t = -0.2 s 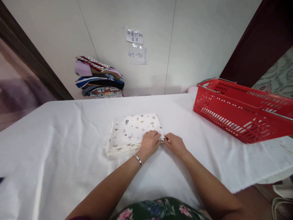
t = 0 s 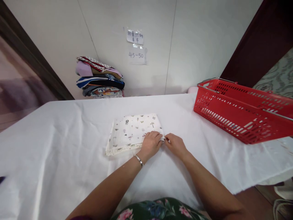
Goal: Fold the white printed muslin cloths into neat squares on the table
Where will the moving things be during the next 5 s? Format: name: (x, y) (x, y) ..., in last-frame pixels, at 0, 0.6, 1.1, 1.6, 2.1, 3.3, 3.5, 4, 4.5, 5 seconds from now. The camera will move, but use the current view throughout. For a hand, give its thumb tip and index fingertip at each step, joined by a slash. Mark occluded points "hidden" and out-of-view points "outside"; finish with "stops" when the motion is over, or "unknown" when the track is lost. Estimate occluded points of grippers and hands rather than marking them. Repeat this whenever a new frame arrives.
left hand: (160, 141)/(163, 138) (161, 139)/(163, 138) (161, 140)/(163, 138) (160, 139)/(164, 140) (158, 136)/(161, 138) (160, 140)/(161, 143) (161, 141)/(162, 143) (156, 143)/(161, 142) (148, 142)/(154, 138) (150, 142)/(151, 138)

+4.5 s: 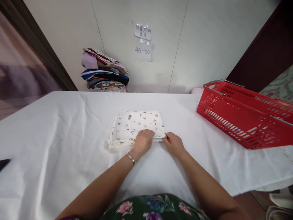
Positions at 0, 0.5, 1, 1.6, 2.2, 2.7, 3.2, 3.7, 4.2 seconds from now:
left hand: (150, 138)/(156, 135) (152, 138)/(153, 135) (155, 136)/(154, 137) (155, 137)/(155, 137) (157, 141)/(157, 136) (156, 139)/(156, 137) (137, 142)/(140, 141) (105, 148)/(110, 145) (113, 139)/(109, 136)
right hand: (166, 138)/(166, 140) (165, 139)/(163, 136) (164, 139)/(162, 135) (163, 136)/(160, 134) (166, 137)/(162, 137) (164, 140)/(161, 137) (164, 140)/(162, 139) (163, 142)/(161, 139) (164, 137)/(165, 134)

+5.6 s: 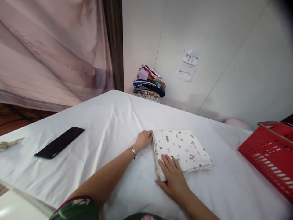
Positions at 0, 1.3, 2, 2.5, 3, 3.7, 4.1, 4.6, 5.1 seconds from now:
white printed muslin cloth: (180, 151) (179, 148) (175, 146) (173, 151) (175, 151) (183, 129) (175, 159) (170, 159) (169, 159)
left hand: (151, 137)/(154, 132) (166, 145)/(169, 140) (173, 163)/(176, 153) (161, 134)/(155, 128) (161, 133)/(160, 133) (155, 135)/(160, 129) (142, 171)/(154, 167) (152, 150)/(149, 146) (148, 154)/(147, 147)
right hand: (159, 180)/(159, 161) (164, 185)/(163, 167) (201, 158)/(197, 150) (191, 137)/(193, 133) (189, 132)/(186, 132) (210, 145)/(211, 138) (207, 180)/(201, 174) (182, 179)/(178, 163) (178, 169)/(176, 156)

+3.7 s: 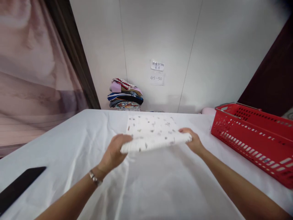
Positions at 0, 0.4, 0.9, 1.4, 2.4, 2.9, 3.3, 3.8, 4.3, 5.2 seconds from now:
white printed muslin cloth: (155, 133) (156, 164) (152, 165) (152, 166) (149, 169) (148, 170) (149, 168) (149, 168) (149, 169) (153, 166)
left hand: (128, 148)/(132, 140) (122, 191)/(134, 181) (132, 163)/(129, 160) (129, 169)/(128, 162) (131, 172)/(131, 161) (131, 171)/(130, 163) (130, 169)/(128, 161) (128, 168)/(128, 160) (128, 168)/(132, 154) (129, 169)/(136, 160)
right hand: (182, 139)/(181, 133) (187, 173)/(182, 169) (165, 181)/(161, 166) (161, 173)/(159, 160) (131, 147)/(132, 148) (128, 144)/(133, 149) (128, 147)/(129, 142) (139, 148)/(142, 138) (146, 150)/(149, 141) (172, 146)/(174, 140)

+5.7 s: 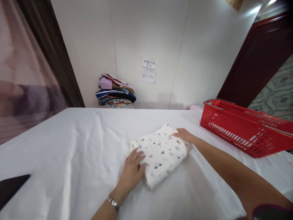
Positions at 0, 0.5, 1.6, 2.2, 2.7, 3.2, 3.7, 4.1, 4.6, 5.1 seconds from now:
white printed muslin cloth: (160, 153) (168, 147) (173, 144) (173, 145) stops
left hand: (143, 164)/(146, 157) (150, 171)/(154, 171) (154, 153)/(153, 153) (159, 149)/(160, 151) (163, 151)/(160, 154) (160, 158)/(159, 158) stops
right hand: (173, 135)/(173, 134) (155, 139)/(155, 132) (187, 171)/(176, 163) (166, 144)/(166, 147) (161, 141)/(162, 144) (159, 136)/(162, 139) (157, 135)/(160, 137) (159, 126)/(156, 126) (152, 128)/(151, 126) (147, 136)/(148, 129)

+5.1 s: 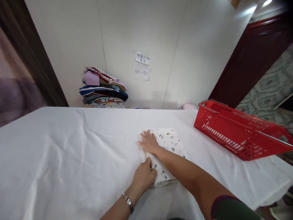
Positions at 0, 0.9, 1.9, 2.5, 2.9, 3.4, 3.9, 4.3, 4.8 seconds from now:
white printed muslin cloth: (166, 155) (167, 155) (156, 147) (159, 144) (158, 144) (158, 144) (157, 144) (157, 145) (156, 146)
left hand: (151, 171)/(152, 169) (152, 163)/(148, 163) unknown
right hand: (138, 142)/(141, 134) (168, 154)/(163, 146) (170, 139)/(170, 133) (184, 157)/(179, 145) (183, 154)/(179, 145) (183, 153)/(179, 146) (183, 154)/(178, 146) (184, 152)/(178, 148) (176, 160)/(171, 147)

